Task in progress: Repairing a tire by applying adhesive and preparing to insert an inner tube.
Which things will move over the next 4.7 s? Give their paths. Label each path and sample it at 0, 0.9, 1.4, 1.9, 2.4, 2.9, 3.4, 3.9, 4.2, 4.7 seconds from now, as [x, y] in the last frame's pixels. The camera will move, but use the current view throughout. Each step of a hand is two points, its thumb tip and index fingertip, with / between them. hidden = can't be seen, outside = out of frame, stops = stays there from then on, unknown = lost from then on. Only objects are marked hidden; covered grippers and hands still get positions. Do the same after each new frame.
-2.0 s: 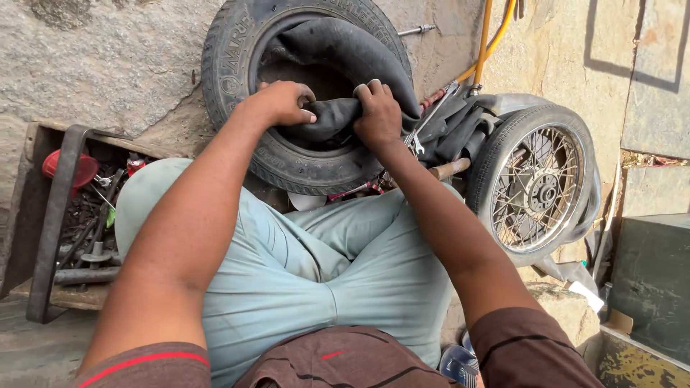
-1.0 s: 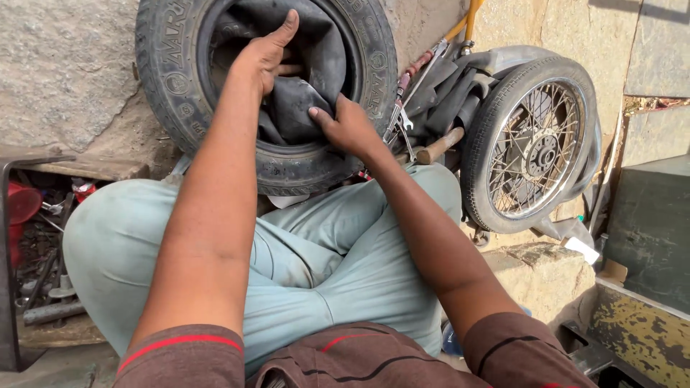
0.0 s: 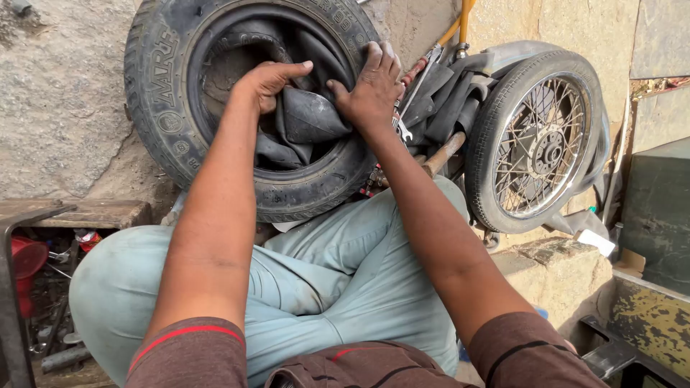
small black rubber tire: [257, 95] [264, 108] [261, 102] [258, 96] [254, 89] [262, 63] [224, 69] [313, 60] [333, 30] [270, 96]
black rubber inner tube: [302, 102] [300, 118] [293, 132] [300, 98] [300, 69] [306, 65] hidden hidden hidden hidden
left hand: [307, 59]/[305, 68] [306, 111]/[292, 95] [313, 122]/[296, 114] [311, 127]/[315, 119] [240, 91]/[238, 69] [88, 12]/[112, 28] [86, 38]/outside [226, 98]/outside [260, 108]/outside [193, 74]/[264, 48]
right hand: [331, 85]/[371, 44] [340, 78]/[393, 68] unknown

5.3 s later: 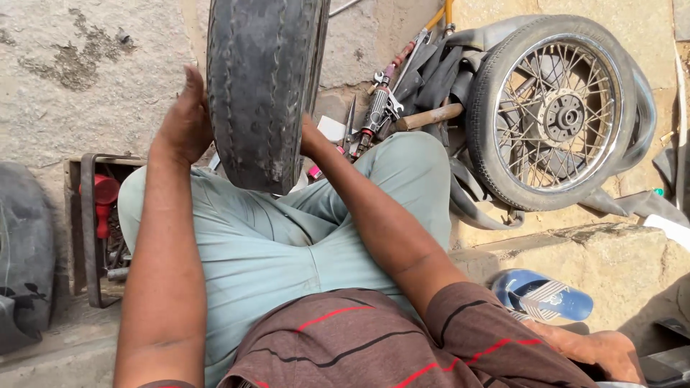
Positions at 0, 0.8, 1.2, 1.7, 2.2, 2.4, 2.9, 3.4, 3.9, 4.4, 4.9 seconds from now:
small black rubber tire: [265, 92] [396, 76] [298, 127] [233, 159] [197, 155] [186, 149] [190, 161] [205, 154] [315, 94] [305, 103] [299, 104]
small metal valve tool: hidden hidden [252, 387] [252, 387] [226, 372] [229, 358] [193, 370] [145, 293] [180, 142] [223, 112] [254, 116]
left hand: [187, 65]/[240, 62] [399, 153]/[383, 102] [262, 123]/[250, 94] outside [227, 376]/[217, 375] [227, 365]/[221, 365] [173, 380]/[175, 376] [121, 294]/[127, 296] [153, 127]/[164, 129] [206, 98]/[212, 98] [247, 99]/[250, 100]
right hand: [274, 100]/[264, 90] [532, 3]/outside [315, 80]/[283, 51] [214, 125]/[200, 110] [169, 135]/[171, 122] [157, 132]/[162, 112] [151, 150]/[163, 129] [170, 154]/[178, 118] [250, 54]/[277, 21] [324, 161]/[318, 114] [344, 182]/[323, 121]

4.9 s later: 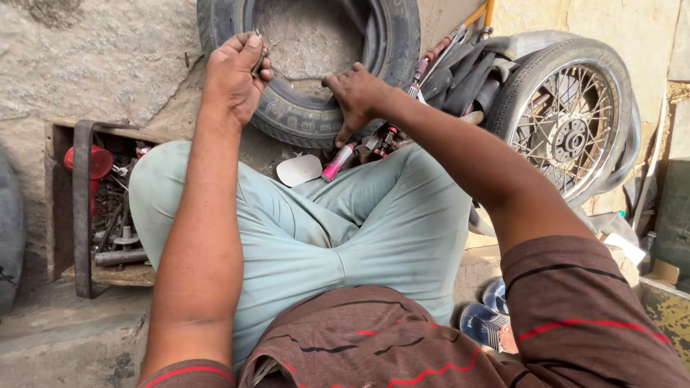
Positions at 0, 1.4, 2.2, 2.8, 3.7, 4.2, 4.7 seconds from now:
small black rubber tire: [309, 54] [285, 69] stops
black rubber inner tube: [372, 38] [345, 52] [345, 52] hidden hidden hidden hidden
small metal valve tool: [260, 57] [300, 89] stops
left hand: [257, 35]/[259, 38] [298, 99]/[298, 85] [287, 85]/[290, 60] [294, 93]/[303, 80] [299, 100]/[304, 85] [300, 102]/[307, 95] [300, 104]/[306, 87]
right hand: [342, 146]/[329, 79] [307, 84]/[301, 77] [296, 95]/[285, 73] [306, 75]/[300, 54] [301, 78]/[300, 73] [296, 77]/[313, 78] [302, 88]/[295, 69]

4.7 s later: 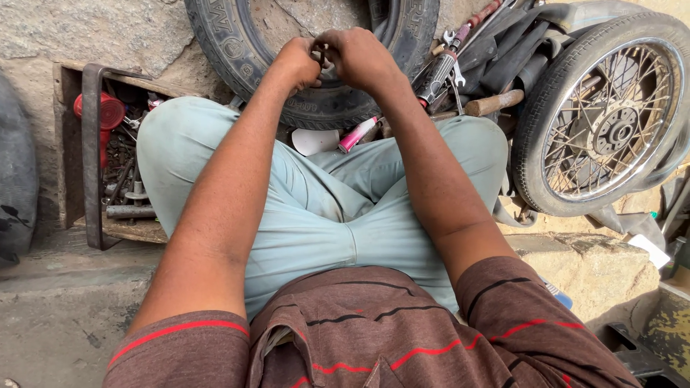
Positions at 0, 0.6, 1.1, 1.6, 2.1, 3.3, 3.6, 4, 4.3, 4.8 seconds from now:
left hand: [320, 72]/[327, 53] [321, 71]/[329, 57] [321, 73]/[330, 62] [322, 77]/[327, 59] [320, 73]/[328, 59] [316, 77]/[329, 56] [317, 75]/[326, 53] [317, 78]/[328, 51] [318, 80]/[328, 52] [316, 86]/[325, 52]
right hand: [324, 57]/[318, 34] [324, 47]/[333, 42] [320, 49]/[327, 48] [325, 51]/[324, 42] [326, 49]/[336, 51] [321, 57]/[317, 37] [319, 54]/[324, 39] [320, 55]/[330, 53] [327, 55]/[332, 51] [326, 43]/[339, 51]

